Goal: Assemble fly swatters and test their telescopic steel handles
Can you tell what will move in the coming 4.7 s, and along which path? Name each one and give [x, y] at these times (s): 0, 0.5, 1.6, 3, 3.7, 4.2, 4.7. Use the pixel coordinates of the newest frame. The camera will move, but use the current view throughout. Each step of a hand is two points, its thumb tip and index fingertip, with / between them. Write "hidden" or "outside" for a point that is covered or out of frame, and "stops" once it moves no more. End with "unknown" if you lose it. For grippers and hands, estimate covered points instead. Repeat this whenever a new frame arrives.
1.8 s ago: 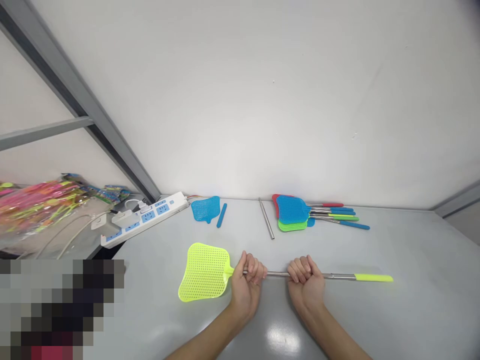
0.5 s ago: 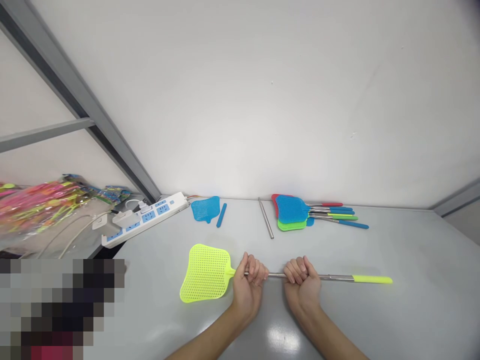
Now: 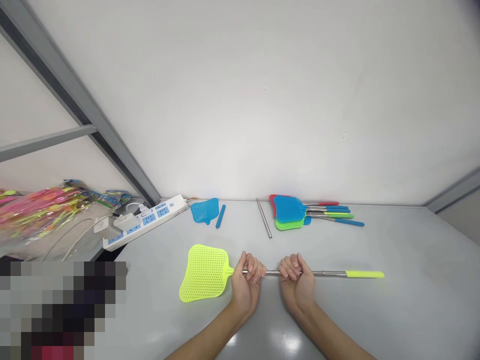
neon yellow telescopic fly swatter: [275, 272] [267, 261] [271, 249] [292, 258] [303, 267] stops
left hand: [246, 252]/[250, 272] [242, 242]/[244, 253] [232, 237]/[243, 232] [251, 244]/[252, 259] [260, 252]/[265, 270] [266, 255]/[272, 274] [266, 255]/[272, 275]
right hand: [299, 254]/[298, 270] [292, 242]/[294, 253] [293, 242]/[285, 252] [306, 248]/[302, 258] [312, 256]/[309, 269] stops

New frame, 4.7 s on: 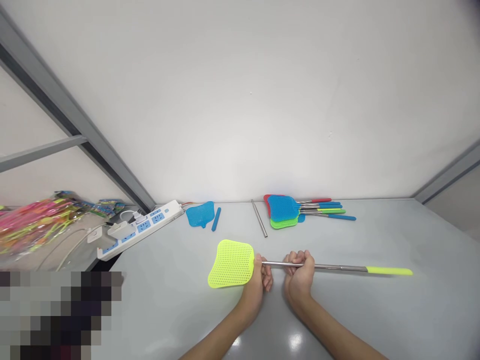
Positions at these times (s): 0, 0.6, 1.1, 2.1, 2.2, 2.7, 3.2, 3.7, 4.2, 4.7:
neon yellow telescopic fly swatter: [299, 265] [291, 256] [291, 256] [290, 254] [290, 254] [290, 253] [289, 254] [287, 253] [281, 252] [282, 257]
left hand: [261, 254]/[268, 274] [253, 252]/[265, 266] [252, 250]/[260, 259] [256, 249]/[257, 263] [256, 249]/[257, 263] [255, 249]/[257, 262] [254, 249]/[257, 261] [250, 249]/[254, 259] [237, 244]/[243, 254] [242, 243]/[248, 255]
right hand: [305, 252]/[302, 266] [296, 244]/[294, 255] [295, 245]/[292, 254] [294, 242]/[290, 252] [294, 243]/[291, 252] [294, 242]/[290, 251] [294, 242]/[290, 251] [292, 240]/[288, 250] [281, 241]/[275, 258] [278, 250]/[278, 274]

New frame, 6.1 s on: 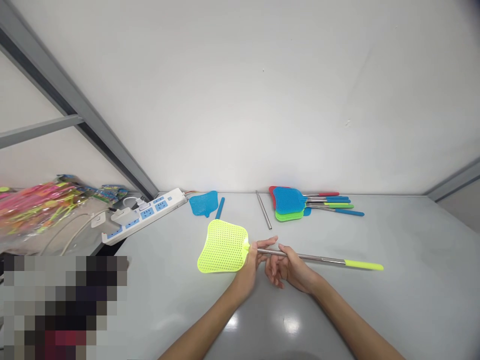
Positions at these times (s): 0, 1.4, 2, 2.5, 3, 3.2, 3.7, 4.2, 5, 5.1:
neon yellow telescopic fly swatter: [284, 254] [286, 259] [288, 257] [279, 243] [299, 238] [301, 238] [306, 242] [305, 243] [296, 237] [287, 231]
left hand: [255, 242]/[274, 240] [263, 249]/[279, 244] [259, 243]/[273, 238] [238, 235]/[254, 228] [229, 225]/[227, 214] [240, 233]/[237, 221] [247, 237]/[240, 229] [249, 238]/[241, 230] [238, 231]/[235, 222] [234, 229]/[230, 220]
right hand: [280, 245]/[277, 273] [273, 251]/[280, 276] [272, 245]/[275, 269] [282, 237]/[287, 256] [295, 232]/[297, 245] [298, 229]/[298, 242] [294, 234]/[300, 254] [292, 235]/[297, 255] [295, 228]/[302, 242] [307, 222]/[313, 239]

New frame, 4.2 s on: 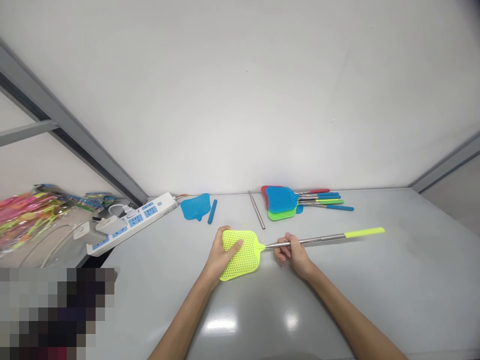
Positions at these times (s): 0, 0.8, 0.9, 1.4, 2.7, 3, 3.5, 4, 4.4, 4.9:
neon yellow telescopic fly swatter: [297, 242] [288, 237] [280, 231] [285, 232] [285, 236] [287, 236] [284, 239] [281, 237] [278, 241] [276, 244]
left hand: [242, 240]/[234, 232] [230, 234]/[227, 225] [226, 232]/[223, 223] [227, 233]/[223, 223] [220, 228]/[215, 220] [221, 229]/[217, 223] [231, 235]/[226, 224] [250, 253]/[249, 258] [264, 267]/[264, 280] [264, 266]/[263, 283]
right hand: [285, 235]/[290, 254] [287, 227]/[295, 241] [299, 221]/[305, 237] [302, 222]/[310, 237] [302, 228]/[306, 241] [301, 229]/[305, 242] [299, 229]/[301, 243] [294, 215]/[295, 220] [296, 193]/[306, 203] [293, 195]/[301, 206]

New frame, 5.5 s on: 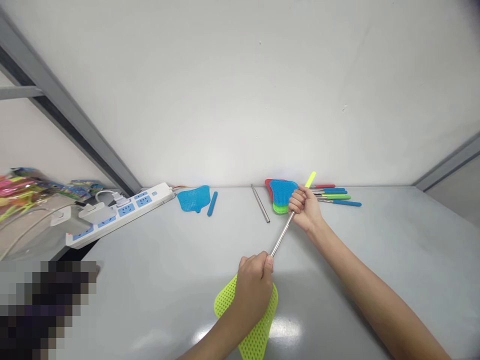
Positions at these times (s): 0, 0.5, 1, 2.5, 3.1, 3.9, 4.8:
left hand: [269, 257]/[268, 278] [265, 255]/[266, 275] [264, 254]/[265, 273] [271, 252]/[262, 267] [269, 252]/[260, 267] [268, 254]/[262, 266] [265, 253]/[263, 262]
right hand: [299, 186]/[307, 199] [293, 193]/[301, 206] [294, 194]/[300, 209] [311, 200]/[316, 209] [307, 205]/[312, 213] stops

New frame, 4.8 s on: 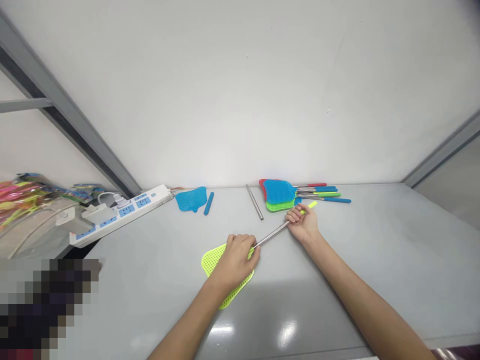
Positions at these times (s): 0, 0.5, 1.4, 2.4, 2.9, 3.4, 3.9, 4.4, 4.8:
left hand: [257, 247]/[256, 256] [255, 249]/[255, 254] [255, 249]/[257, 252] [256, 249]/[258, 250] [260, 248]/[255, 258] [267, 253]/[261, 267] [265, 252]/[261, 268] [260, 249]/[258, 265] [259, 248]/[258, 264]
right hand: [298, 204]/[303, 211] [298, 205]/[303, 211] [297, 205]/[302, 211] [297, 205]/[301, 210] [297, 204]/[302, 209] [305, 194]/[310, 208] [304, 195]/[310, 209] [300, 200]/[305, 215] [300, 200]/[304, 216]

